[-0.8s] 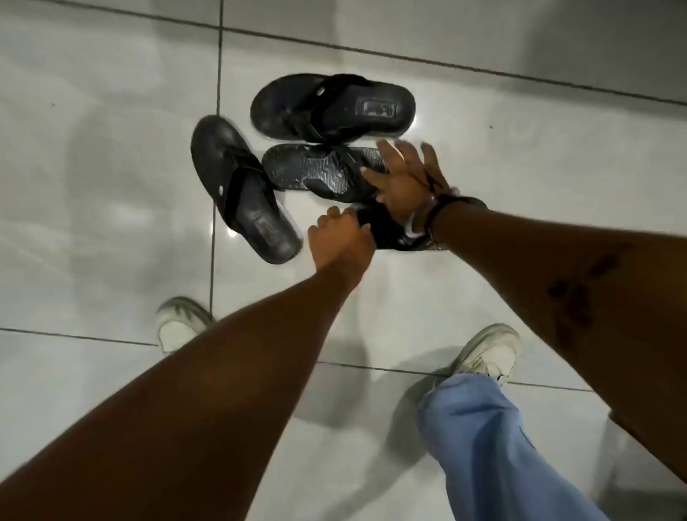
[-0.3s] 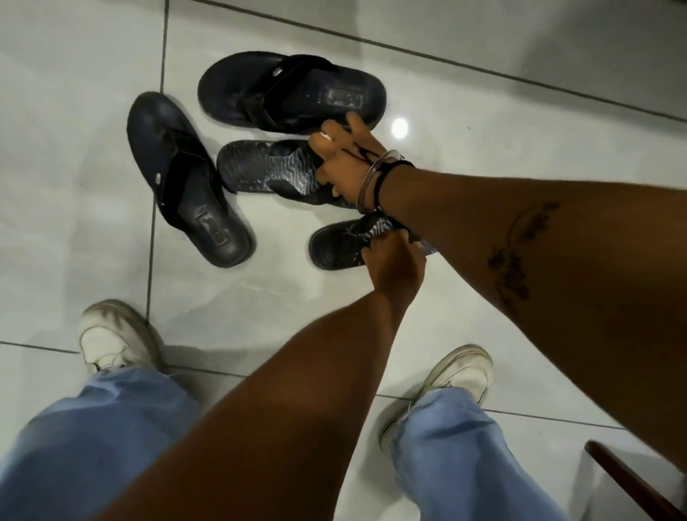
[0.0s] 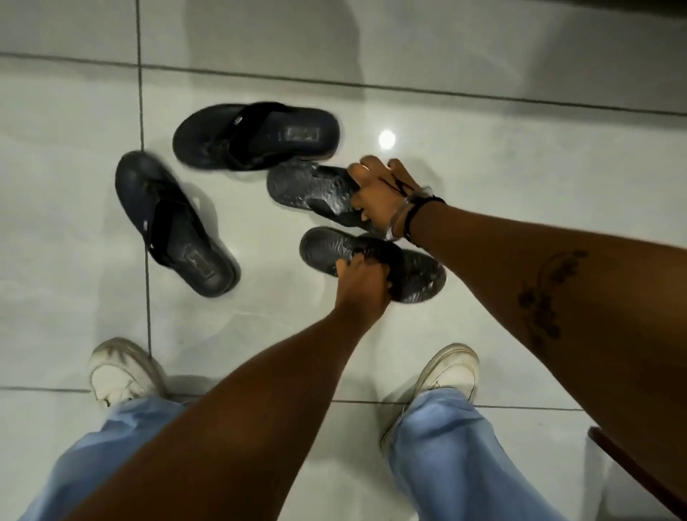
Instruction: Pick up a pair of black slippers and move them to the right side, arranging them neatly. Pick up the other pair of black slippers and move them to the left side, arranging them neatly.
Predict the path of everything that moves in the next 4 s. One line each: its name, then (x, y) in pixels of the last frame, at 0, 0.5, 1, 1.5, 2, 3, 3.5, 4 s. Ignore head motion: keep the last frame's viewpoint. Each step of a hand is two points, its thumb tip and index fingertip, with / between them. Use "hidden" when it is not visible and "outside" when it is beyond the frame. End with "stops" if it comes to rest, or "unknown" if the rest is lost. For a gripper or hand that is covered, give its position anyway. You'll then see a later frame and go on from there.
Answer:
black flip-flop with wavy patterned insole: (372, 264) (455, 220) (477, 185) stops
black flip-flop with wavy patterned insole: (335, 196) (508, 191) (525, 191) (519, 190) stops
black flip-flop with heel logo: (255, 136) (255, 136) (255, 136) (255, 136) (255, 136) (253, 141) (211, 148) (170, 133)
black flip-flop with heel logo: (175, 223) (175, 223) (175, 223) (175, 223) (175, 223) hidden hidden (237, 217)
left hand: (383, 280)/(386, 277) (436, 240)/(439, 239) (473, 202)/(480, 198) (423, 217)/(440, 197) (160, 239)/(167, 210) (200, 164)/(209, 176) (176, 171)/(188, 175) (152, 162)/(160, 160)
right hand: (367, 220)/(357, 204) (506, 215)/(519, 213) (530, 219)/(531, 213) (485, 222)/(490, 206) (234, 181)/(245, 160) unknown

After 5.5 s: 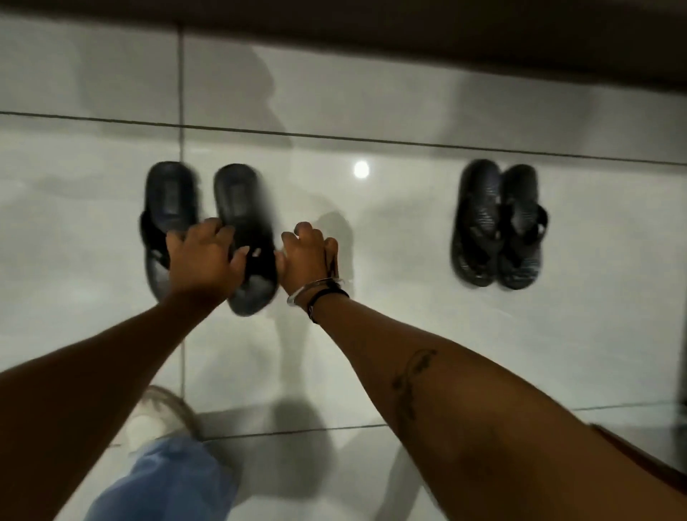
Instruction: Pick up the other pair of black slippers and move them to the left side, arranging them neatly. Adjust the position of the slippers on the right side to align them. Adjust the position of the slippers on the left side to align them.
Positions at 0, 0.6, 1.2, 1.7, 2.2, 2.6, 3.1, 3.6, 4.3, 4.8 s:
black flip-flop with wavy patterned insole: (522, 226) (520, 222) (535, 217) (535, 214) (533, 215) (537, 214) (491, 231) stops
black flip-flop with heel logo: (171, 230) (171, 230) (171, 230) (171, 230) (171, 230) (171, 230) (164, 238) (166, 233) (144, 203) (139, 201)
left hand: (240, 250)/(228, 239) (429, 253)/(412, 218) (427, 253)/(411, 218) (426, 251)/(410, 219) (424, 252)/(410, 222) (407, 233)/(391, 211) (213, 242)/(198, 237) (196, 242)/(195, 245) (178, 214)/(168, 213) (175, 206)/(165, 207)
right hand: (280, 254)/(286, 248) (493, 234)/(502, 231) (503, 201)/(510, 209) (499, 210)/(506, 208) (499, 216)/(509, 206) (491, 208)/(508, 195) (314, 267)/(312, 219) (311, 285)/(299, 233) stops

